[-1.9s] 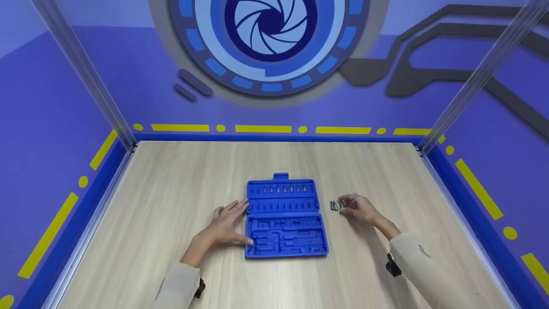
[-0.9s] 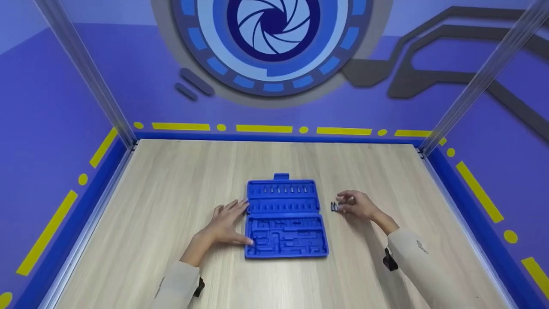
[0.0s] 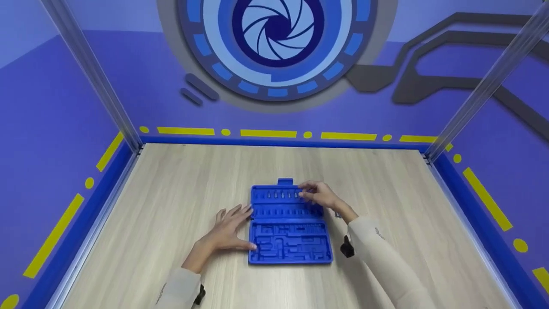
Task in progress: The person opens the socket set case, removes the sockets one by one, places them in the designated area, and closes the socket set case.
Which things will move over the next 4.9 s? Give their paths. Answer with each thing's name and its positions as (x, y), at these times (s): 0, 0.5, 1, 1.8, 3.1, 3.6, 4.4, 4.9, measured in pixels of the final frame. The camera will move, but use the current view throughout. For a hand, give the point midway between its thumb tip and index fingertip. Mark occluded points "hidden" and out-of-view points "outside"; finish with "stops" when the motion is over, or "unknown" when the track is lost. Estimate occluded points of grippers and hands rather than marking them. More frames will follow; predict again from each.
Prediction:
small metal bit socket: (269, 195) (269, 195) (269, 195) (269, 193) (287, 193) (305, 194) (339, 199) (346, 208)
right hand: (302, 194) (278, 193) (275, 194) (271, 196) (290, 194) (308, 195) (340, 202) (348, 212)

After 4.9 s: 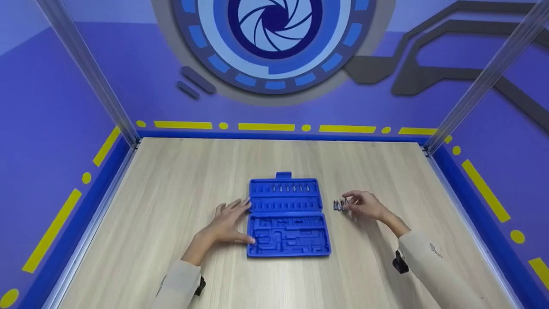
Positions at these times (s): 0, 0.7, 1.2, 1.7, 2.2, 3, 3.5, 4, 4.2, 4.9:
small metal bit socket: (274, 188) (274, 188) (274, 188) (274, 188) (274, 188) (275, 187) (275, 184) (277, 184) (278, 182) (297, 179)
right hand: (347, 205) (348, 209) (347, 209) (340, 196) (299, 194) (277, 189) (277, 188) (277, 190) (280, 186) (295, 183)

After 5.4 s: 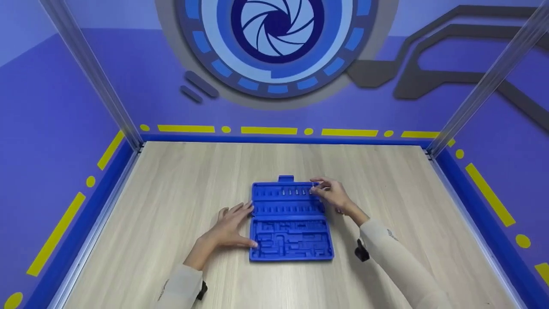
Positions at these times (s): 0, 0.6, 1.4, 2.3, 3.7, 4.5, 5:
small metal bit socket: (317, 186) (345, 193) (353, 210) stops
right hand: (315, 188) (347, 195) (353, 211) (342, 199) (286, 192) (286, 194) (290, 189)

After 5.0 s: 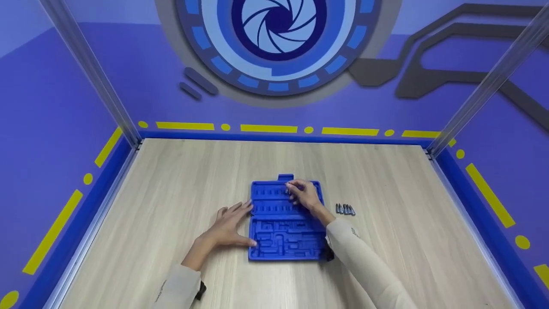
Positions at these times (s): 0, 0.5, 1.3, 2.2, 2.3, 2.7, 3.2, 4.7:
small metal bit socket: (287, 188) (297, 188) (320, 192) (346, 195) (351, 199) (356, 206) (357, 211) (356, 211)
right hand: (289, 188) (299, 188) (322, 192) (346, 199) (350, 202) (358, 209) (357, 214) (332, 199)

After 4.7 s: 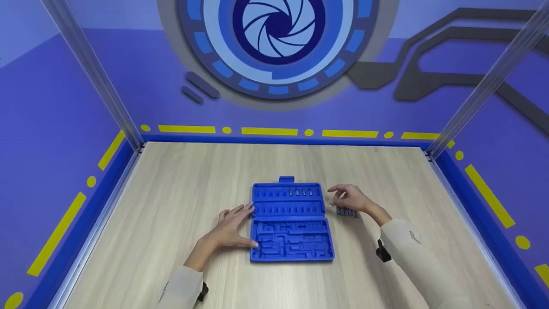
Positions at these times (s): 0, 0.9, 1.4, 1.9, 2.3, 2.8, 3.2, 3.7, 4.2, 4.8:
small metal bit socket: (291, 192) (291, 191) (290, 191) (291, 191) (292, 189) (297, 192) (306, 192) (323, 193) (339, 198) (362, 204)
right hand: (333, 200) (294, 195) (293, 194) (293, 197) (297, 195) (299, 198) (309, 197) (325, 196) (342, 200) (364, 208)

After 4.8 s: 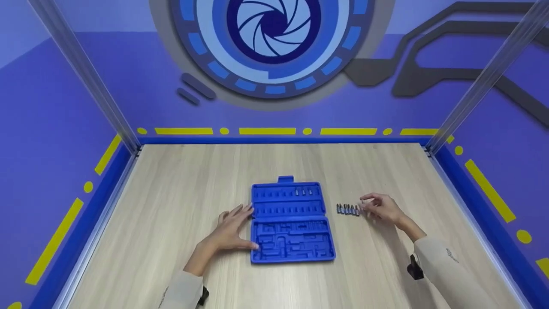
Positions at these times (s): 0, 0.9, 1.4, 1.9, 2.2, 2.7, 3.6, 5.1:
right hand: (364, 206) (361, 210) (359, 202) (334, 193) (315, 193) (301, 193) (301, 192) (306, 194)

